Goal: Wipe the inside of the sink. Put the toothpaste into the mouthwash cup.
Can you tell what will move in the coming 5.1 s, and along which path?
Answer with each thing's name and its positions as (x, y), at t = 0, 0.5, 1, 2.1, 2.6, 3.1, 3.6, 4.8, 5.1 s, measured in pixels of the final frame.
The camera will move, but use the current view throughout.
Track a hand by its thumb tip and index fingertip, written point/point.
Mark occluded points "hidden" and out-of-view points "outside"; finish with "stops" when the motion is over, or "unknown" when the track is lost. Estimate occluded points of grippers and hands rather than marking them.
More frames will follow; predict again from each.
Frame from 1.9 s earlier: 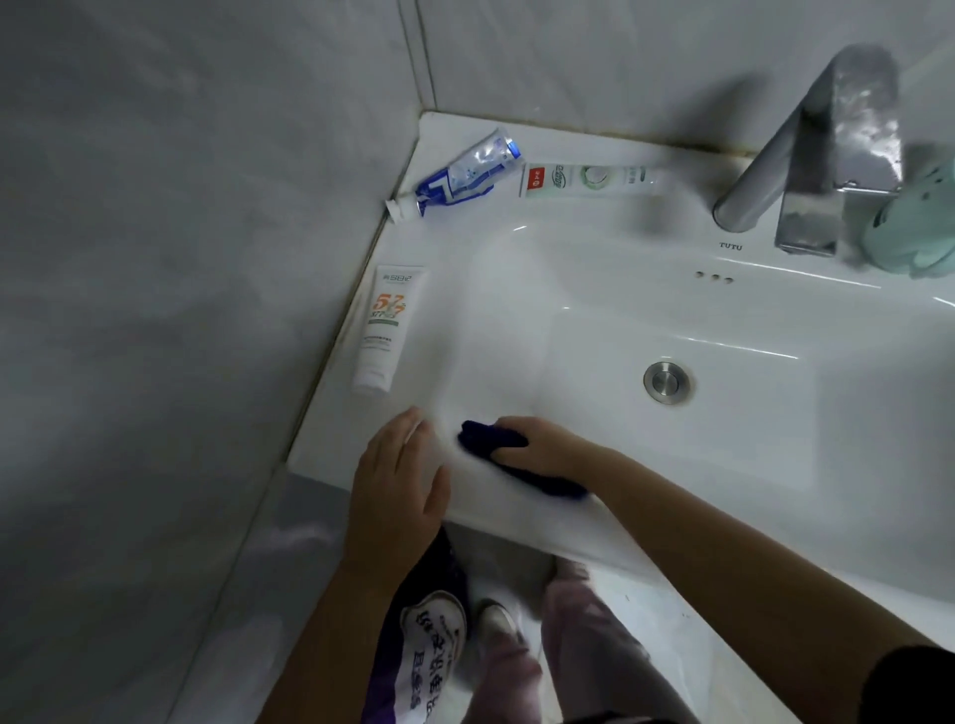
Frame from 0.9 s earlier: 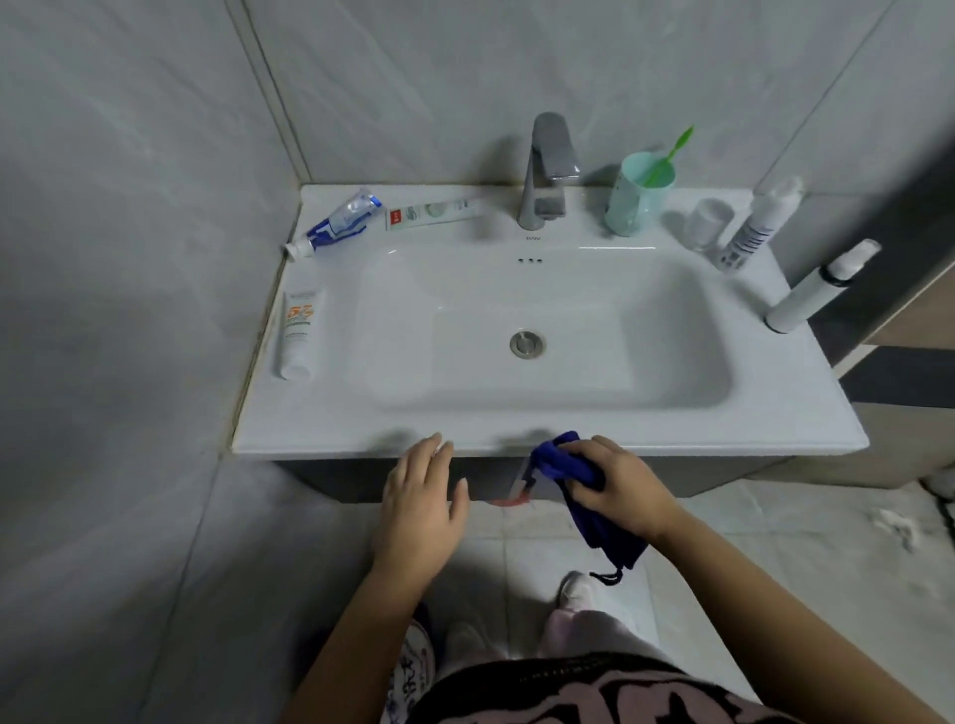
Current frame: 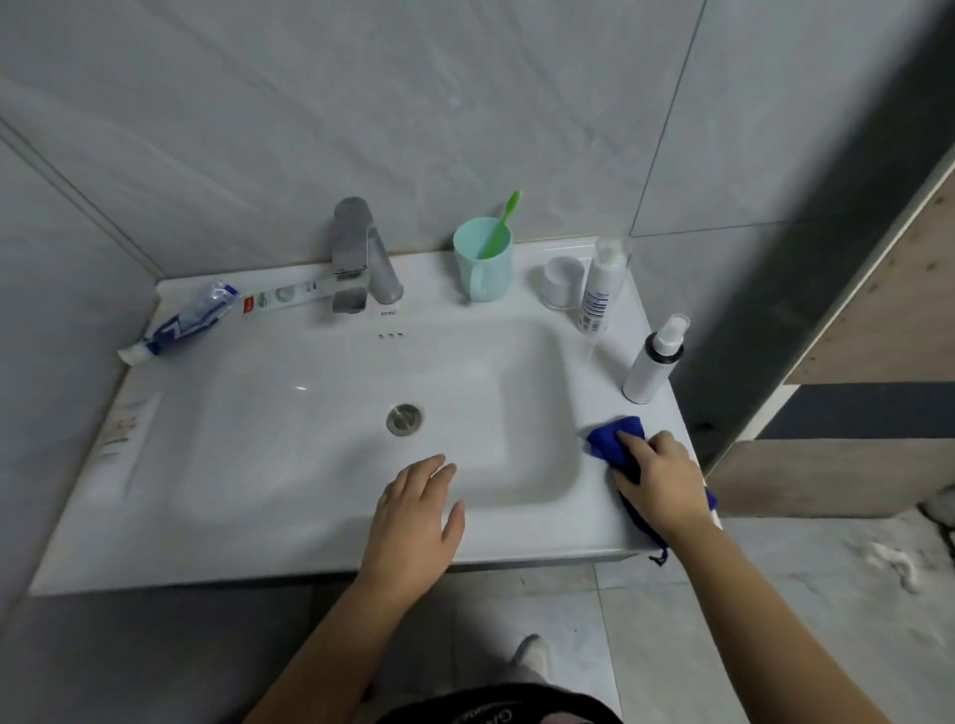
mint green cup with toothbrush: (483, 258) (483, 258) (484, 260) (264, 426) (107, 391) (52, 387) (60, 381) (122, 328) (134, 318)
blue toothpaste tube: (182, 324) (182, 324) (182, 324) (182, 324) (182, 324) (184, 315) (150, 288) (104, 249) (109, 277)
left hand: (457, 506)/(449, 489) (458, 385)/(447, 356) (482, 288)/(476, 283) (272, 483)/(260, 491) (105, 431)/(98, 444) (60, 418)/(44, 428) (73, 418)/(55, 422) (109, 367)/(107, 369) (118, 351)/(112, 345)
right hand: (618, 476)/(625, 441) (548, 393)/(555, 360) (537, 335)/(547, 307) (409, 423)/(401, 397) (227, 354)/(220, 334) (166, 342)/(167, 333) (148, 287)/(141, 292) (106, 227)/(91, 230) (117, 270)/(105, 271)

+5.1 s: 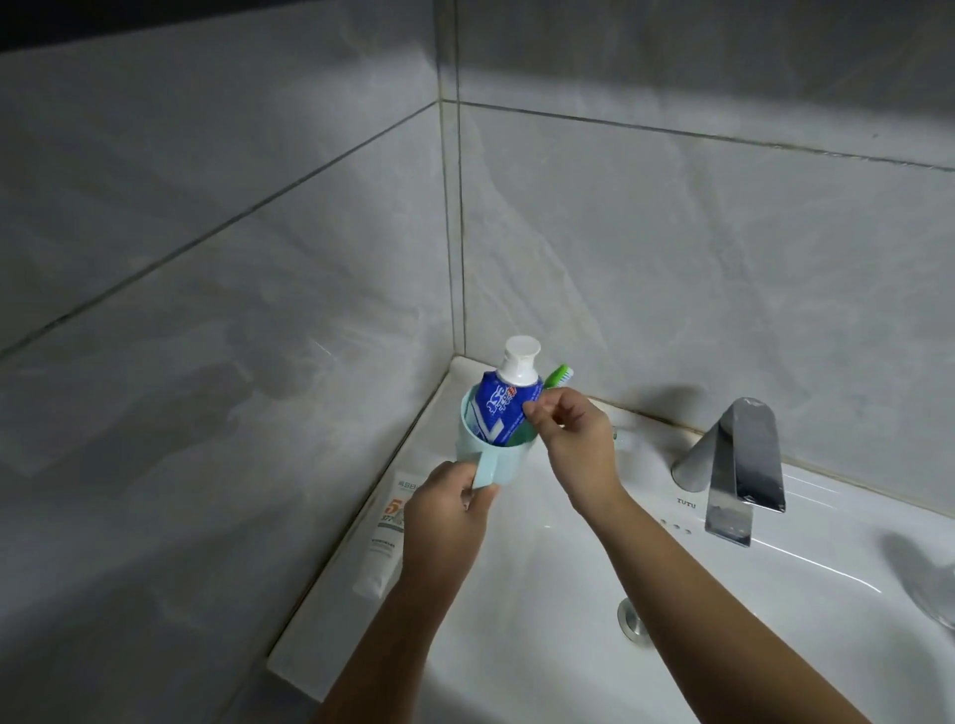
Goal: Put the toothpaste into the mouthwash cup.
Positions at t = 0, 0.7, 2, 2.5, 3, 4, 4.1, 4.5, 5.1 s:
mint green cup with toothbrush: (494, 437) (480, 412) (494, 456) (490, 453) (457, 426) (464, 381) stops
blue toothpaste tube: (506, 400) (504, 384) (523, 424) (504, 411) (477, 382) (481, 345) stops
white and green toothpaste tube: hidden (578, 427) (651, 417) (528, 428) (483, 403) (486, 362) stops
left hand: (488, 483)/(483, 472) (478, 456)/(464, 455) (491, 504)/(486, 495) (489, 505)/(483, 502) (463, 467)/(456, 479) (449, 468)/(436, 454) (441, 507)/(429, 495) (439, 650)/(426, 631) (400, 591)/(383, 571)
right hand: (528, 405)/(531, 412) (612, 434)/(622, 417) (687, 390)/(736, 357) (529, 416)/(539, 379) (539, 409)/(548, 385) (558, 468)/(561, 445) (559, 494)/(561, 469) (600, 629)/(600, 592) (582, 615)/(581, 579)

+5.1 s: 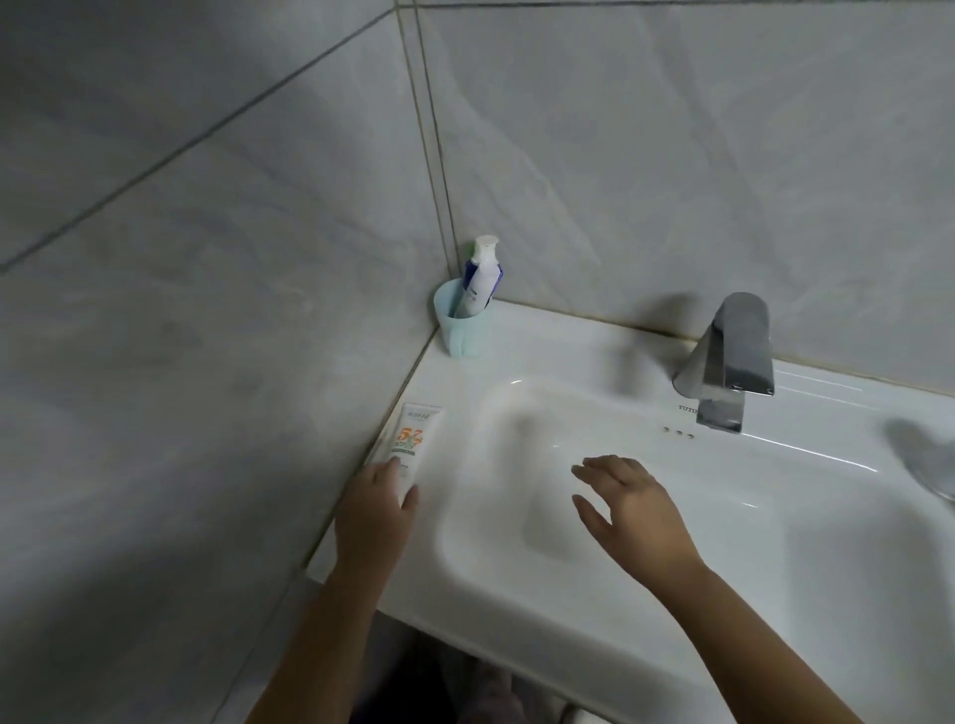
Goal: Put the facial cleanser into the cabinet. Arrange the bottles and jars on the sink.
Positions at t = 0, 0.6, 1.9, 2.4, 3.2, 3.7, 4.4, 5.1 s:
white facial cleanser tube with orange print: (407, 448) (422, 422) outside outside outside hidden hidden hidden
white bottle with blue print and clear cap: outside outside outside outside outside outside outside (799, 377)
left hand: (413, 500)/(398, 485) (420, 456)/(409, 420) outside outside (573, 297)/(564, 278) (750, 478)/(747, 457) (886, 474)/(858, 450) (772, 428)/(752, 410)
right hand: (581, 507)/(579, 476) (561, 430)/(560, 406) (660, 74)/(657, 36) (643, 98)/(642, 65) (708, 304)/(710, 288) (950, 613)/outside outside (833, 369)/(819, 328)

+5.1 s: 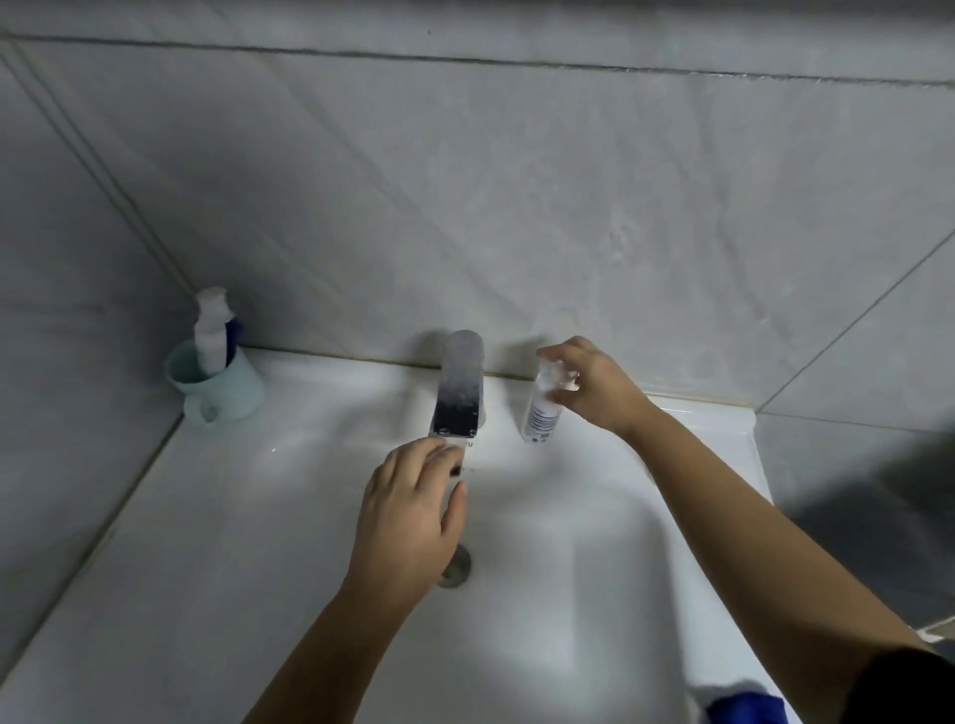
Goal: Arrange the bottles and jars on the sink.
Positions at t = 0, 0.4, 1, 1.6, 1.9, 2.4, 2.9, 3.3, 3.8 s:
small white round jar: hidden hidden (679, 454) (576, 419) stops
white pump bottle with black collar: (850, 645) (850, 645) (850, 645) (850, 645) (850, 645) (862, 678) (811, 620) (656, 449) (649, 415)
left hand: (456, 478)/(453, 456) (464, 484)/(460, 458) (484, 503)/(476, 477) (457, 488)/(454, 464) (467, 500)/(463, 474) (609, 559)/(602, 528) (593, 543)/(584, 515) (535, 475)/(525, 449) (531, 466)/(523, 443)
right hand: (551, 395)/(538, 357) (533, 402)/(526, 352) (663, 468)/(673, 426) (567, 432)/(567, 392) (585, 438)/(594, 390) (837, 618)/(868, 569) (823, 578)/(813, 553) (683, 416)/(677, 404) (657, 379)/(680, 382)

